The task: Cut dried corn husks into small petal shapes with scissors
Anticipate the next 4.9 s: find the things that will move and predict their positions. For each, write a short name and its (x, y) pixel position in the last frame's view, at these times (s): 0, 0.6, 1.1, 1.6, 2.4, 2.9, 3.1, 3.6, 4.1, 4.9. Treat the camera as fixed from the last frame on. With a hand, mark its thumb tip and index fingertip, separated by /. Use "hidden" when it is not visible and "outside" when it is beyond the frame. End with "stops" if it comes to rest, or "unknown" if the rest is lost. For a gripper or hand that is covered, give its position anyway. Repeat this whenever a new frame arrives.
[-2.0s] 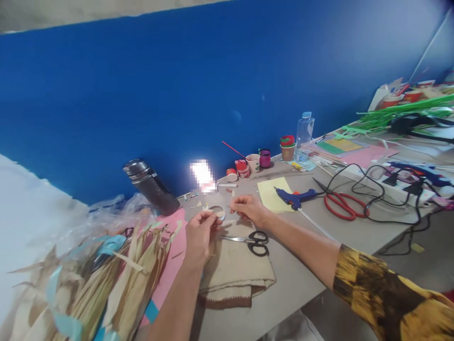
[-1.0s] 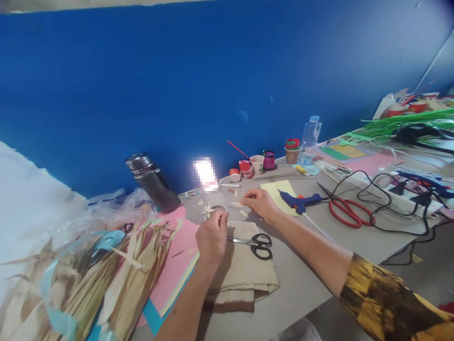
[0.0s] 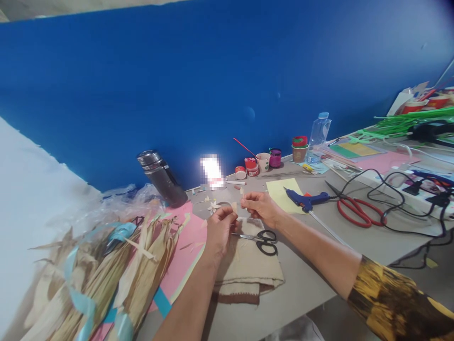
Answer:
small corn husk petal: (243, 200) (241, 198) (236, 212) (235, 208) (237, 206) (235, 208) stops
right hand: (240, 201)/(244, 205) (241, 206)/(240, 206) (236, 210)/(239, 214) (236, 212)/(236, 214) (238, 212)/(239, 215) (238, 211)/(240, 213) (238, 211)/(240, 213) (239, 209)/(243, 210) (237, 217)/(240, 218) (236, 213)/(237, 213)

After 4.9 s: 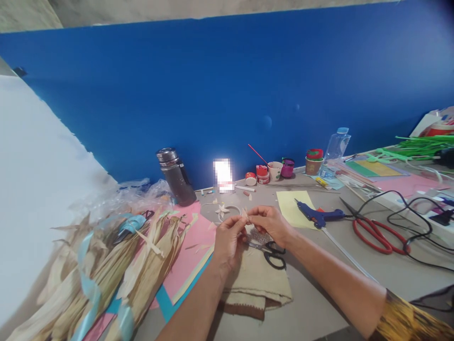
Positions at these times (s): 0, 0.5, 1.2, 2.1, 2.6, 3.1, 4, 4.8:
small corn husk flower: (222, 209) (222, 209) (222, 209) (222, 209) (222, 209) (226, 205) (234, 196) hidden
small corn husk petal: (245, 215) (242, 213) (244, 212) (244, 215) (244, 216) (249, 221) (228, 209) (228, 210)
left hand: (249, 219)/(245, 222) (246, 217)/(245, 219) (245, 217)/(245, 222) (245, 218)/(244, 223) (248, 220)/(245, 227) (247, 223)/(249, 229) (231, 213)/(232, 216) (228, 210)/(228, 215)

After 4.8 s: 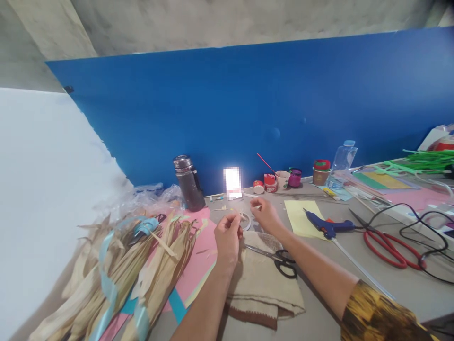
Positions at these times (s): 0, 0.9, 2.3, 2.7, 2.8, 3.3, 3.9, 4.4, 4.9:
small corn husk flower: hidden (240, 215) (240, 212) (246, 205) (245, 206) (241, 210) stops
left hand: (240, 216)/(240, 221) (237, 216)/(239, 216) (240, 215)/(238, 219) (233, 212)/(230, 216) (235, 213)/(231, 216) (240, 216)/(237, 219) stops
right hand: (250, 211)/(248, 207) (241, 209)/(243, 218) (241, 214)/(245, 218) (245, 209)/(249, 213) (244, 210)/(248, 215) (241, 213)/(245, 217) stops

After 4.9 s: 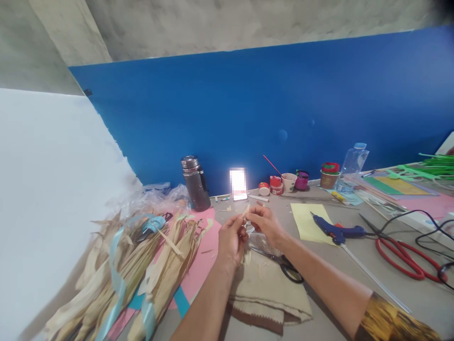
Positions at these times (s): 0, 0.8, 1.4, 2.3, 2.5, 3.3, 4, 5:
small corn husk flower: (245, 212) (246, 214) (245, 218) (245, 215) (247, 213) (246, 213) (256, 204) (258, 206)
left hand: (246, 216)/(243, 218) (246, 217)/(243, 222) (249, 223)/(247, 227) (246, 215)/(246, 222) (246, 215)/(245, 221) (244, 215)/(241, 219) (244, 217)/(240, 222) (243, 218)/(244, 224)
right hand: (245, 215)/(250, 220) (245, 216)/(248, 220) (248, 223)/(247, 223) (246, 217)/(248, 221) (246, 216)/(248, 220) (247, 215)/(251, 221) (253, 208)/(256, 213) (259, 212)/(261, 216)

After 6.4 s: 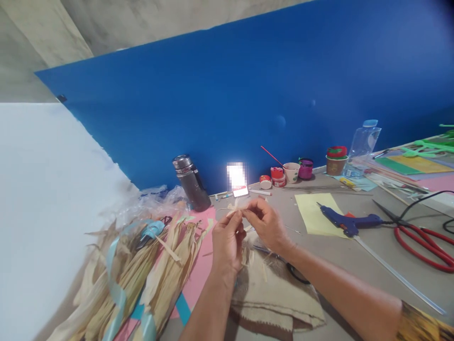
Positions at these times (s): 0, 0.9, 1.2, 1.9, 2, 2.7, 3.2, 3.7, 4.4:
small corn husk flower: (235, 208) (235, 213) (235, 212) (238, 208) (237, 209) (237, 212) (240, 210) (244, 210) (254, 202)
left hand: (244, 212)/(241, 217) (241, 218)/(237, 221) (242, 217)/(238, 220) (238, 214)/(232, 210) (236, 213)/(235, 211) (235, 212)/(234, 214) (239, 215)/(235, 217) (238, 217)/(239, 219) (223, 210)/(221, 212)
right hand: (244, 211)/(245, 212) (241, 211)/(246, 216) (241, 211)/(246, 215) (244, 211)/(246, 213) (244, 213)/(245, 215) (244, 214)/(246, 217) (246, 211)/(248, 213) (246, 212)/(253, 215) (251, 207)/(260, 208)

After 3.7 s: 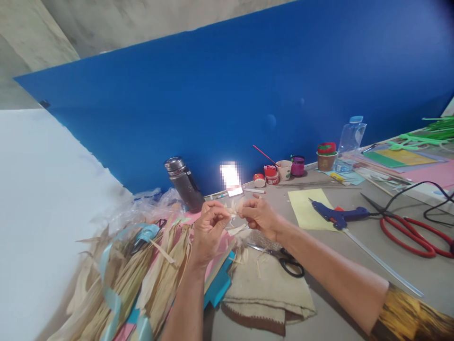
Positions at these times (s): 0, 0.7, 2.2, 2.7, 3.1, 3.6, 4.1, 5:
black-handled scissors: (279, 255) (279, 255) (279, 255) (279, 255) (279, 255) (280, 260) (268, 251) (246, 234)
small corn husk flower: (236, 209) (246, 201) (234, 216) (247, 203) (233, 214) (228, 217) (223, 215) (221, 211)
left hand: (230, 216)/(231, 219) (215, 211)/(213, 212) (230, 217)/(232, 215) (227, 213)/(227, 208) (240, 216)/(236, 220) (235, 218)/(234, 220) (228, 215)/(226, 220) (225, 212)/(223, 219)
right hand: (238, 212)/(244, 214) (243, 206)/(252, 207) (237, 218)/(241, 219) (248, 208)/(249, 210) (238, 218)/(240, 217) (295, 268)/(292, 260) unknown

